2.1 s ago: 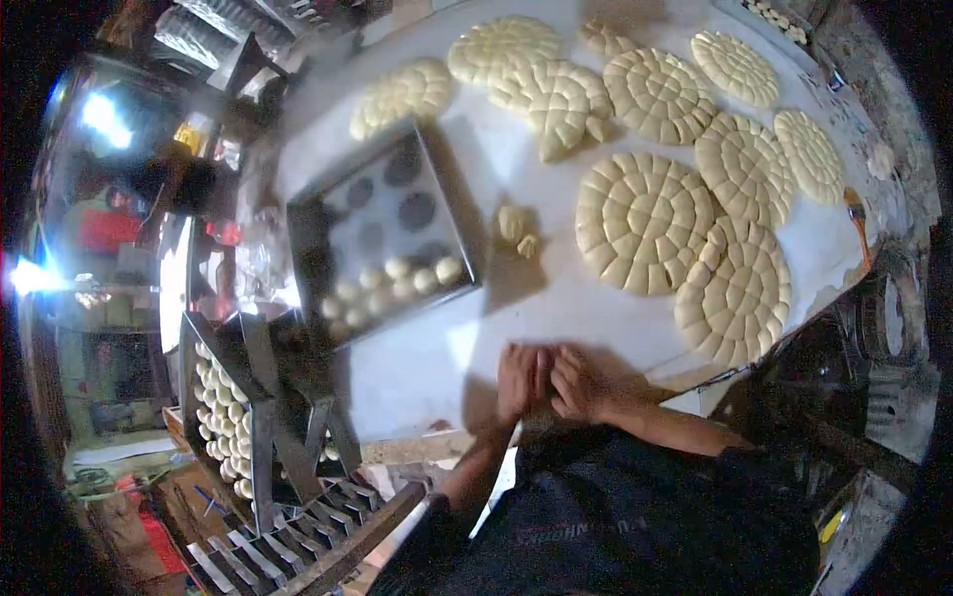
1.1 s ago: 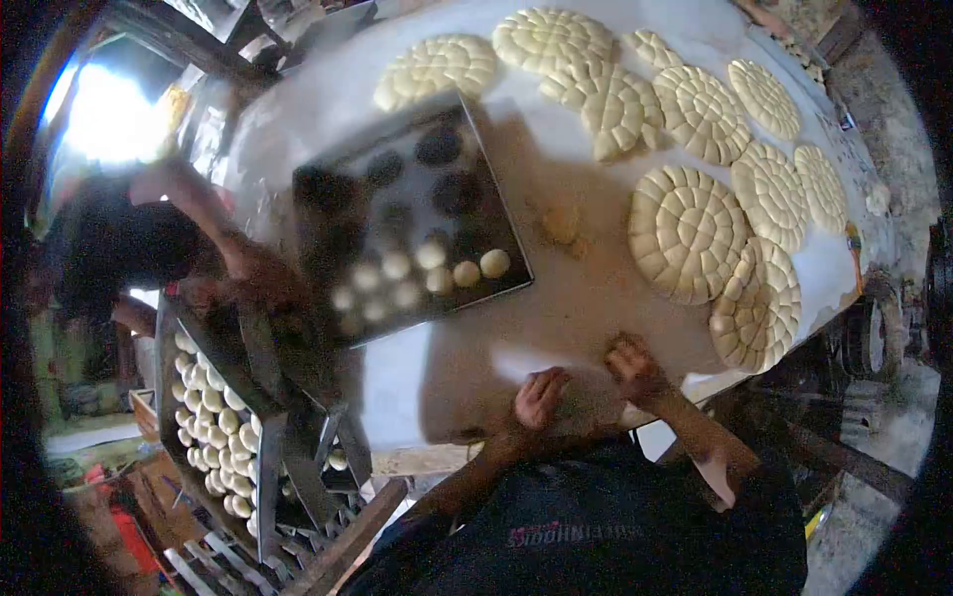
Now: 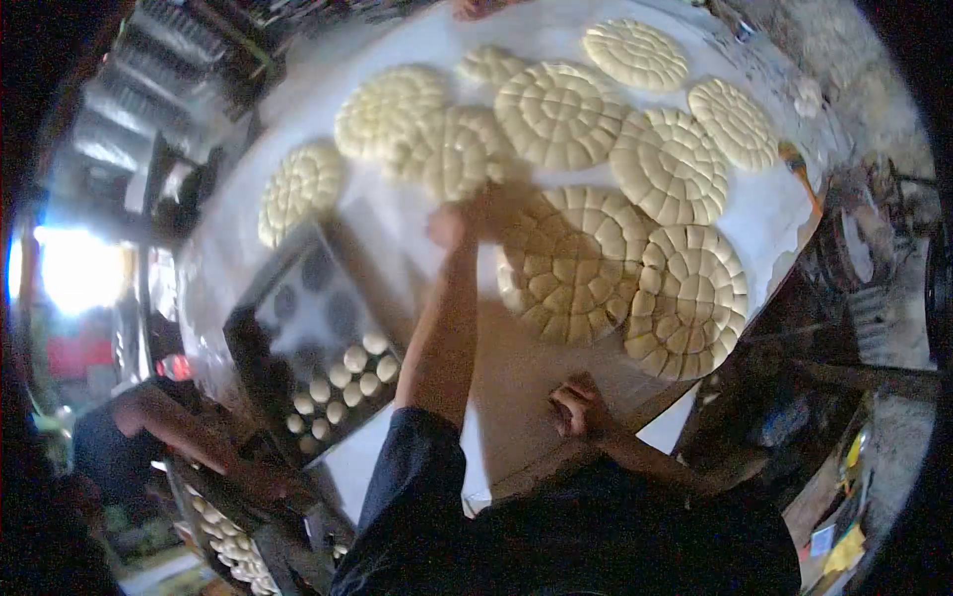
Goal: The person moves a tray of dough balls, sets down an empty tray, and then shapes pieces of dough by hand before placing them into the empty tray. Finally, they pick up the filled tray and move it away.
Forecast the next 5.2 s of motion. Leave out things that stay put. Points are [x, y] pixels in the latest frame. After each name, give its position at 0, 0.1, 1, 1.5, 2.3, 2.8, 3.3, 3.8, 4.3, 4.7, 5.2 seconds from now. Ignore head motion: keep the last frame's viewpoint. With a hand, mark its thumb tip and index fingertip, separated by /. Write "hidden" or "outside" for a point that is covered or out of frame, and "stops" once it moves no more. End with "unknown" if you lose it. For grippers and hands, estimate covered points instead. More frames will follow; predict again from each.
square metal baking tray: [316, 340] [316, 340] [316, 340] [316, 340] [316, 340] [316, 340] [316, 340] [319, 377] [310, 412] [328, 538] [319, 544]
small dough ball: hidden hidden [463, 468] [428, 463] [506, 451] [496, 467] [293, 417] [329, 580] stops
small dough ball: hidden hidden [504, 430] [582, 411] [565, 434] [538, 442] [375, 446] [319, 576] stops
left hand: [479, 190]/[458, 188] [473, 165]/[466, 161] [464, 495]/[456, 481] [443, 469]/[422, 460] [498, 462]/[489, 454] [473, 485]/[469, 468] [294, 422]/[288, 410] [284, 448]/[256, 437] [294, 518]/[276, 500] outside/[344, 594] [359, 594]/outside
right hand: [551, 415]/[552, 395] [555, 413]/[555, 394] [495, 475]/[499, 457] [554, 440]/[559, 429] [540, 461]/[529, 447] [502, 458]/[507, 450] [327, 475]/[326, 456] [343, 401]/[343, 386] [407, 421]/[419, 421] [358, 517]/[364, 516] [295, 494]/[292, 488]

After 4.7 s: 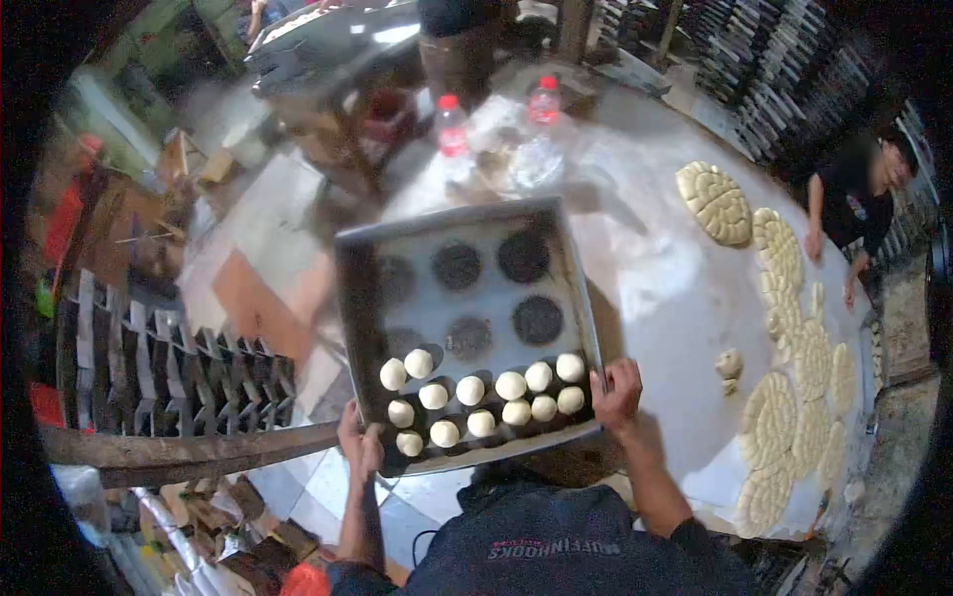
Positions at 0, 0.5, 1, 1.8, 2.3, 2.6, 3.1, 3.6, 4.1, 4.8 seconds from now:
square metal baking tray: [469, 335] [417, 321] [448, 283] stops
small dough ball: hidden hidden hidden hidden hidden [756, 287] [692, 418] [604, 394] [662, 403] [675, 324]
small dough ball: hidden hidden hidden hidden hidden hidden [685, 419] [711, 464] [709, 459] [729, 387]
left hand: [381, 422]/[378, 396] [375, 410]/[344, 397] [391, 338]/[387, 324] [784, 273]/[781, 264] [785, 259]/[779, 250] [752, 282]/[741, 276] [671, 410]/[671, 400] [596, 373]/[591, 362] [635, 398]/[643, 381] [656, 330]/[658, 327]
right hand: [597, 368]/[610, 374] [526, 272]/[534, 266] [695, 361]/[697, 361] [759, 448]/[762, 449] [766, 440]/[767, 442] [758, 445]/[760, 446] [691, 428]/[701, 411] [719, 453]/[722, 451] [709, 445]/[714, 440] [729, 379]/[733, 375]

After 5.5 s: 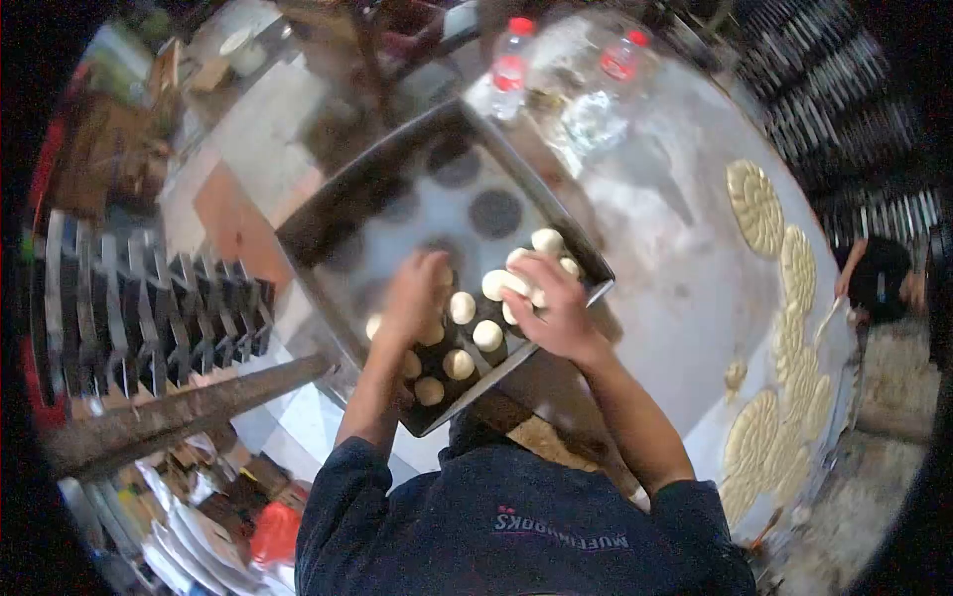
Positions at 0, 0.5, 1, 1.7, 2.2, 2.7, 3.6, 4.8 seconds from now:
small dough ball: [439, 276] hidden hidden hidden [467, 272] stops
small dough ball: [517, 279] hidden hidden hidden [506, 250] stops
small dough ball: hidden hidden hidden [771, 286] [674, 368] [591, 376] [681, 367] hidden
small dough ball: hidden hidden hidden hidden [679, 391] [708, 452] [707, 431] [691, 383]
left hand: [438, 285]/[440, 249] [688, 277]/[709, 237] [799, 290]/[800, 281] [781, 290]/[770, 277] [679, 379]/[684, 355] [607, 372]/[622, 358] [691, 358]/[692, 352] [677, 371]/[691, 352]
right hand: [512, 288]/[515, 261] [715, 368]/[718, 369] [750, 440]/[752, 441] [753, 435]/[752, 438] [682, 409]/[680, 395] [719, 450]/[720, 447] [707, 424]/[713, 420] [700, 361]/[694, 364]

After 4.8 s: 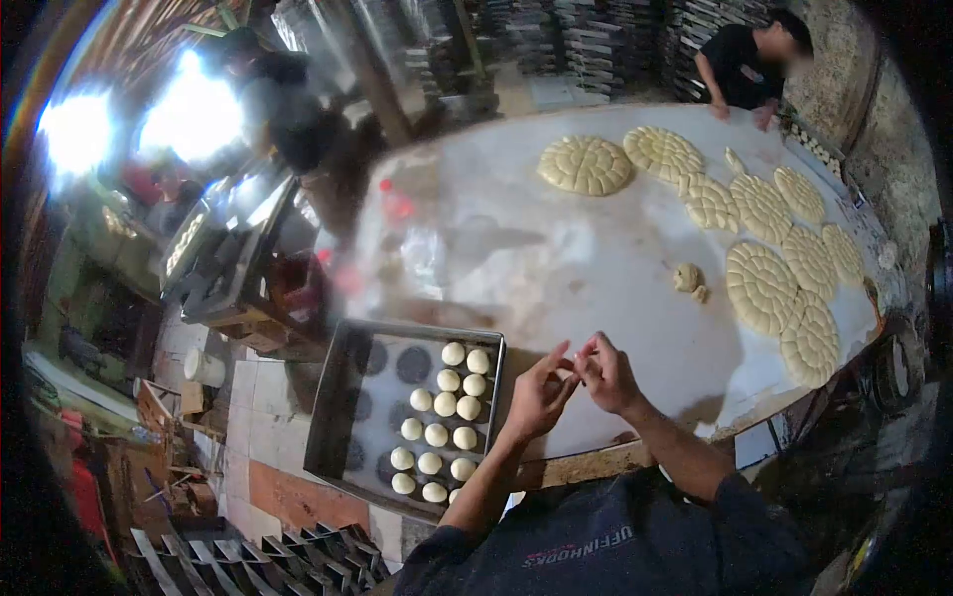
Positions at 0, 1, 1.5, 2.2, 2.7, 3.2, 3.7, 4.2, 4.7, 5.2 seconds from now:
rough yellowish lump: [686, 277] [664, 225] [615, 273] stops
small dough ball: hidden hidden [618, 327] [618, 385] [416, 383] hidden hidden hidden hidden [422, 382]
small dough ball: [593, 367] [767, 338] [712, 329] [695, 352] [499, 362] hidden hidden hidden hidden [430, 358]
small dough ball: hidden hidden hidden hidden hidden hidden hidden [686, 202] [662, 350] [586, 383]
small dough ball: hidden hidden hidden hidden hidden hidden hidden hidden [681, 365] [709, 346]
left hand: [571, 371]/[571, 350] [690, 225]/[685, 219] [623, 319]/[615, 313] [625, 381]/[622, 366] [427, 386]/[411, 363] [522, 309]/[501, 270] [698, 189]/[684, 183] [695, 189]/[694, 192] [676, 353]/[669, 342] [588, 383]/[573, 374]
right hand: [576, 350]/[586, 353] [774, 313]/[775, 317] [715, 322]/[719, 313] [687, 345]/[687, 339] [482, 363]/[476, 350] [622, 334]/[626, 327] [750, 334]/[753, 332] [756, 324]/[760, 323] [701, 373]/[687, 381] [715, 338]/[712, 337]

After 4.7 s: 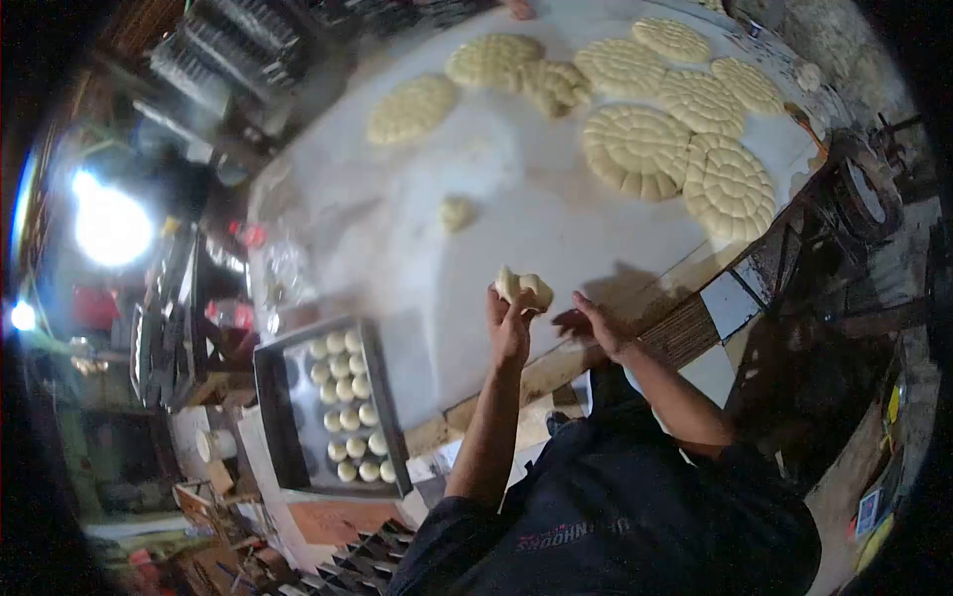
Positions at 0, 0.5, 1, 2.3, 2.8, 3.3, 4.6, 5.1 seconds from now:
small dough ball: [509, 285] [447, 343] [510, 329] [360, 449] [329, 469] stops
small dough ball: [536, 294] [569, 259] [599, 301] [528, 320] [345, 469] hidden hidden [335, 490]
small dough ball: hidden hidden hidden hidden hidden hidden [508, 318] [442, 385]
small dough ball: hidden hidden hidden hidden hidden hidden [549, 319] [595, 277]
left hand: [520, 284]/[512, 273] [444, 344]/[432, 338] [511, 320]/[504, 305] [364, 460]/[348, 443] [344, 489]/[323, 480] [507, 173]/[497, 144] [525, 304]/[511, 295] [450, 370]/[434, 361]
right hand: [576, 291]/[568, 303] [569, 249]/[572, 246] [587, 288]/[585, 280] [516, 308]/[517, 307] [342, 476]/[330, 470] [589, 253]/[591, 242] [568, 303]/[562, 304] [593, 269]/[595, 257]

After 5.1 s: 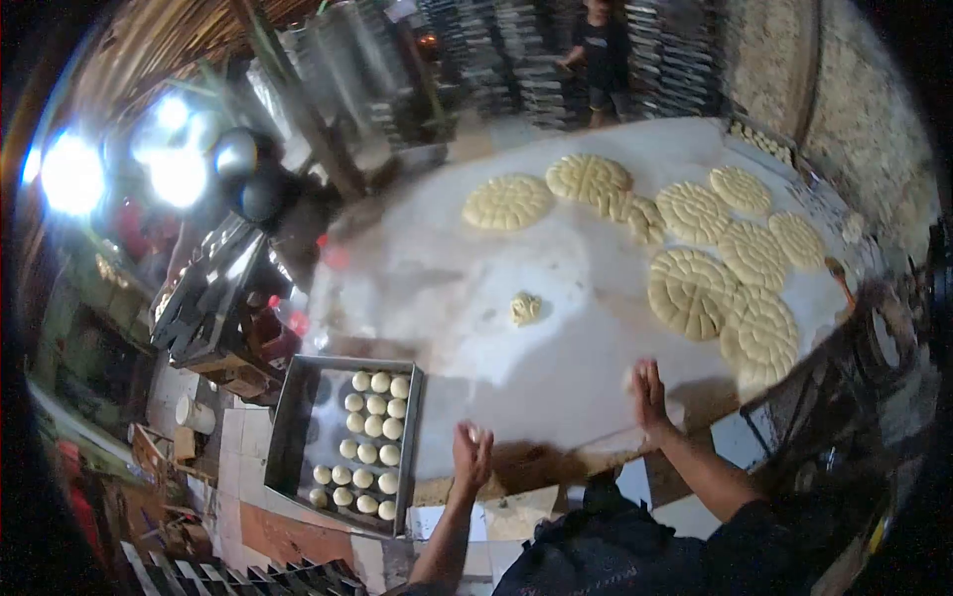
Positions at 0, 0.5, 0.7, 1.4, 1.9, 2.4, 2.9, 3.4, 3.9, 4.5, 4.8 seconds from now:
small dough ball: [474, 440] [542, 416] [476, 413] [505, 396] [326, 455] hidden hidden hidden hidden hidden hidden
small dough ball: [633, 381] [622, 403] [644, 356] [594, 349] [421, 410] hidden hidden hidden hidden hidden hidden
small dough ball: hidden hidden hidden hidden hidden hidden hidden [610, 225] [536, 375] [462, 439] [505, 354]
small dough ball: hidden hidden hidden hidden hidden hidden hidden hidden [544, 394] [634, 377] [620, 344]
left hand: [485, 429]/[473, 417] [551, 406]/[544, 397] [504, 399]/[498, 393] [513, 394]/[512, 388] [339, 450]/[330, 438] [340, 413]/[321, 397] [633, 221]/[625, 219] [618, 218]/[598, 215] [531, 367]/[533, 359] [474, 431]/[461, 404] [527, 348]/[510, 341]
right hand: [633, 374]/[636, 365] [613, 399]/[614, 390] [632, 356]/[634, 351] [584, 345]/[588, 343] [418, 409]/[417, 400] [461, 370]/[460, 363] [678, 345]/[682, 344] [688, 329]/[693, 325] [590, 382]/[595, 384] [634, 366]/[638, 365] [615, 344]/[622, 339]

